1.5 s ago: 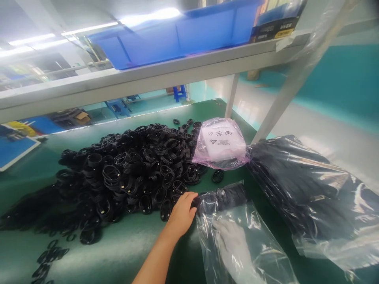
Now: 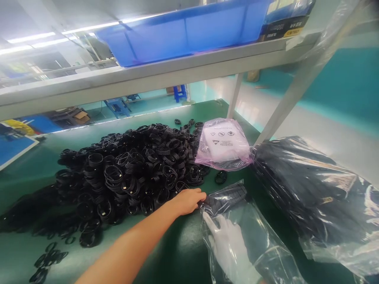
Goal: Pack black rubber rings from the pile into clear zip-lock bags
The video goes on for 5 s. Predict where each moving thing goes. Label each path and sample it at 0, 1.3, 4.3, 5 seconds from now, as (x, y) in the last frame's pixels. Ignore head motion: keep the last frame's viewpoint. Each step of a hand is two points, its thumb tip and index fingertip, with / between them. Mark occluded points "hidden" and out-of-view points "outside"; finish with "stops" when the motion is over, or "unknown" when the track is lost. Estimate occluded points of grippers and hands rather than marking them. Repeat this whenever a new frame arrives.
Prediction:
clear zip-lock bag with black rings: (246, 234) (244, 239) (247, 282) (239, 276)
left hand: (198, 206)/(203, 204) (202, 200)/(204, 193) (152, 249)/(158, 255) (152, 221)/(152, 210)
right hand: (216, 235)/(205, 213) (216, 233)/(212, 215) outside (164, 260)/(169, 233)

